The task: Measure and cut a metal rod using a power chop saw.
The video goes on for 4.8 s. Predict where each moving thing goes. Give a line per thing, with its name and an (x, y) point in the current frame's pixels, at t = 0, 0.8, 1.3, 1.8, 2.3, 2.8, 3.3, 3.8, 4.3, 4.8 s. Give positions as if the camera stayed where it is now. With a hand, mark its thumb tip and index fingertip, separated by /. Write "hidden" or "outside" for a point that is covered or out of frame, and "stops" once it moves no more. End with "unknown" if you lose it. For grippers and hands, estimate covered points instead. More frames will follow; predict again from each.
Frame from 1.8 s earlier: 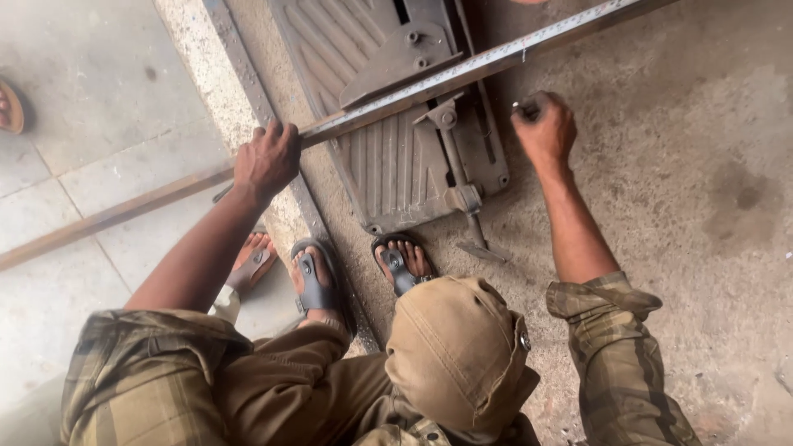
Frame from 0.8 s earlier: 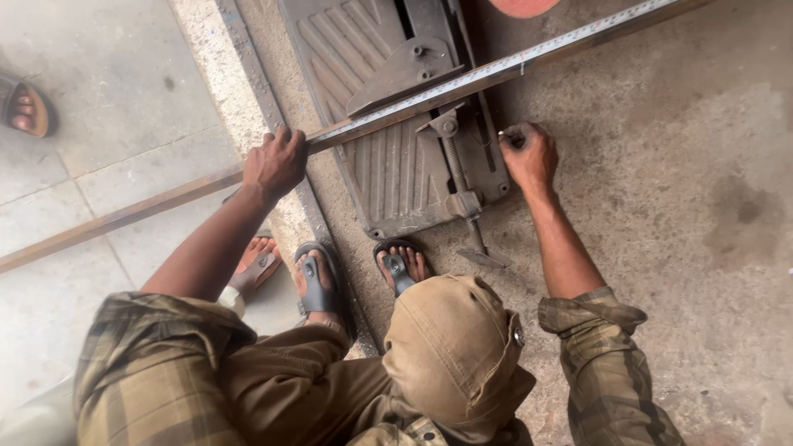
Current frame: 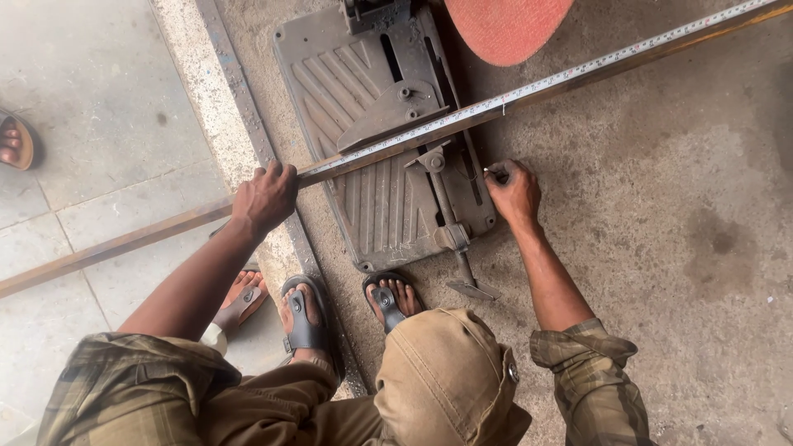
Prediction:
long rusty square metal rod: (384, 154) (390, 153) (391, 150) (382, 151) (370, 155) (390, 154) (403, 150) (406, 149) stops
white tape measure: (292, 180) (290, 181) (287, 178) (289, 178) (291, 176) (298, 180) (296, 177) (297, 179) (298, 180) (315, 170)
small white chalk piece: (487, 171) (488, 172) (489, 170) (486, 167) (486, 168) (403, 218) (411, 226) stops
left hand: (295, 181)/(287, 178) (287, 185)/(283, 181) (287, 181)/(282, 181) (292, 181)/(287, 175) (294, 178)/(286, 176) (308, 186)/(292, 173) (309, 183)/(291, 177) (314, 189)/(292, 179) (311, 184)/(291, 180) (322, 168)/(307, 172)
right hand: (488, 176)/(494, 172) (489, 176)/(495, 172) (489, 173)/(495, 167) (486, 172)/(493, 166) (490, 173)/(493, 169) (403, 222)/(404, 212) (550, 107)/(550, 113) (564, 86)/(560, 96) (561, 88)/(558, 97) (573, 82)/(567, 89)

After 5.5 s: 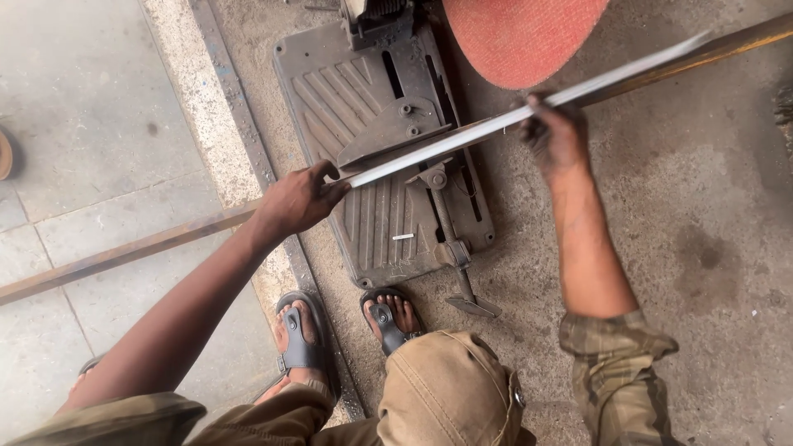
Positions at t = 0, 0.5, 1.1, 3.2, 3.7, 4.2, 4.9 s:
long rusty square metal rod: (390, 159) (390, 159) (373, 171) (271, 233) (228, 259) (289, 228) (391, 187)
white tape measure: (330, 187) (304, 262) (331, 289) stops
left hand: (348, 185)/(331, 181) (335, 258)/(312, 246) (225, 254)/(198, 221) (191, 283)/(156, 296) (192, 287)/(161, 295) (187, 280)/(163, 283) (191, 266)/(159, 268)
right hand: (532, 98)/(529, 99) (410, 226)/(411, 227) (597, 122)/(616, 76) (530, 146)/(526, 125) unknown

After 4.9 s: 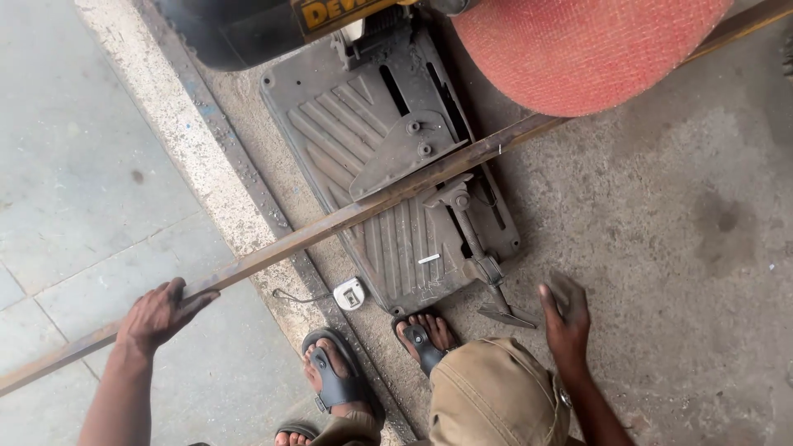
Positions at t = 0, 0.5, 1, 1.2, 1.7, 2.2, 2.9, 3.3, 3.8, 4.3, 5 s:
long rusty square metal rod: (396, 193) (401, 211) (373, 219) (328, 180) (361, 189) (396, 197) (395, 204) (390, 205) (410, 196) (443, 166) (433, 210)
metal vise screw handle: (508, 318) (533, 325) (510, 309) stops
left hand: (210, 298)/(177, 304) (168, 333)/(132, 324) (164, 359)/(131, 355) (157, 361)/(151, 347) (135, 365)/(91, 380) (177, 333)/(142, 351) (202, 316)/(167, 337) (211, 316)/(178, 336) (253, 299)/(223, 315) (276, 273)/(243, 285) (282, 289)/(263, 258)
right hand: (537, 287)/(552, 269) (538, 308)/(508, 312) (556, 252)/(583, 224) (553, 161)/(584, 104) (555, 156)/(555, 113) (585, 139)/(588, 118) (592, 136)/(598, 116) (600, 126)/(600, 99) (611, 104)/(630, 87) (661, 95)/(666, 59) (393, 292)/(382, 281)

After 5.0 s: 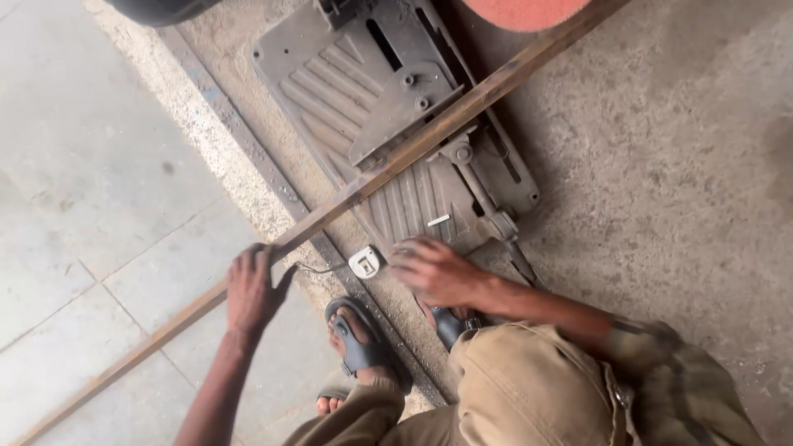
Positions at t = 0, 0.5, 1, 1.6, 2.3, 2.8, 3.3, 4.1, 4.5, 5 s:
long rusty square metal rod: (365, 186) (323, 235) stops
white tape measure: (364, 263) (372, 265) (378, 267) (378, 279) (334, 279) (261, 272) (261, 265) (272, 261) (276, 263) (227, 319)
small white chalk piece: (439, 221) (446, 233) hidden hidden hidden hidden (575, 61) (572, 61) (567, 65) (566, 59)
left hand: (298, 272)/(275, 242) (380, 280)/(370, 246) (372, 270)/(383, 244) (380, 280)/(382, 265) (330, 276)/(329, 277) (264, 260)/(261, 256) (265, 252)/(262, 251) (273, 251)/(272, 247) (281, 259)/(278, 256) (248, 301)/(242, 302)
right hand: (408, 268)/(394, 258) (456, 242)/(440, 231) (395, 254)/(394, 263) (393, 273)/(394, 279) (601, 140)/(568, 154) (569, 39)/(556, 67) (547, 36)/(541, 61) (542, 41)/(542, 58) (539, 49)/(548, 63) (553, 46)/(558, 31)

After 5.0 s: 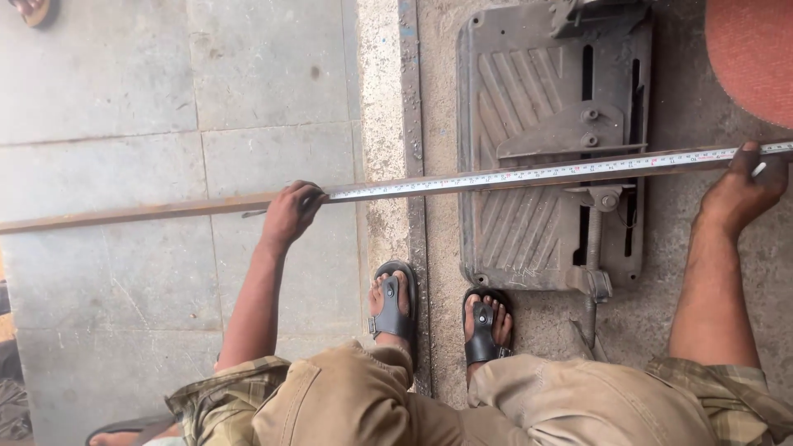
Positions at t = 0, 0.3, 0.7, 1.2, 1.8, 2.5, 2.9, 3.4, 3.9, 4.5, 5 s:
white tape measure: (312, 199) (336, 189) (419, 180) (435, 177) (390, 177) (385, 180) (381, 182) (375, 182) (377, 182) (340, 206) (287, 229)
small white chalk piece: (758, 168) (760, 165) outside outside (460, 201) (451, 182) (449, 191) (444, 192) (445, 191) hidden hidden
left hand: (327, 197)/(321, 195) (344, 187)/(340, 184) (394, 179)/(390, 176) (399, 176)/(393, 174) (393, 178)/(389, 181) (396, 180)/(388, 184) (394, 181)/(388, 186) (395, 185)/(390, 188) (395, 182)/(389, 187) (352, 210)/(346, 209) (286, 233)/(281, 234)
right hand: (751, 150)/(764, 140) (755, 139)/(766, 140) (780, 145)/(780, 148) (775, 139)/(751, 156) (455, 207)/(459, 200) (451, 189)/(454, 181) (451, 194)/(454, 192) (452, 195)/(454, 191) (451, 193)/(454, 190) (560, 166)/(552, 145) (536, 174)/(527, 158)

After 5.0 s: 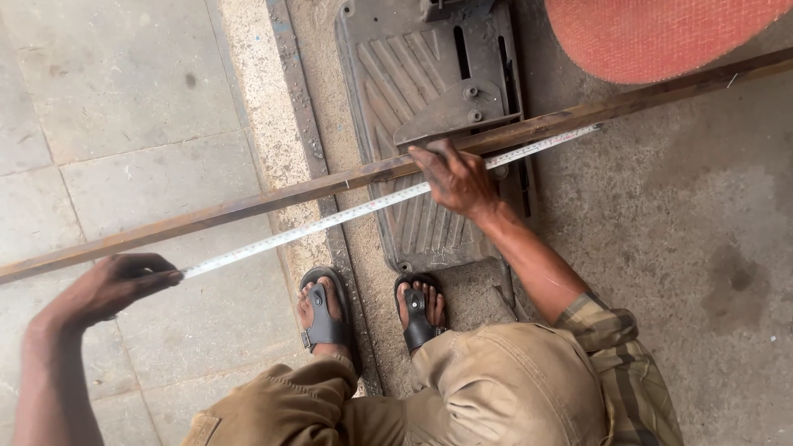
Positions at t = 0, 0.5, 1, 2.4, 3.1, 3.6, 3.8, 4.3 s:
long rusty square metal rod: (390, 170) (390, 170) (390, 170) (533, 146) (492, 115) (473, 115) (441, 112) (415, 132)
white tape measure: (155, 275) (244, 271) (345, 252) (350, 228) stops
small white chalk piece: hidden hidden (373, 215) (410, 230) stops
left hand: (180, 277)/(176, 280) (268, 275)/(266, 254) (378, 265)/(360, 221) (221, 249)/(188, 252) (298, 181)/(257, 194) (321, 182)/(279, 193) (320, 171)/(279, 180) (308, 167)/(272, 166)
right hand: (426, 162)/(412, 149) (392, 202)/(372, 192) (377, 225)/(372, 213) (707, 111)/(705, 117) (591, 109)/(589, 105) (607, 106)/(598, 102) (585, 106)/(609, 93) outside

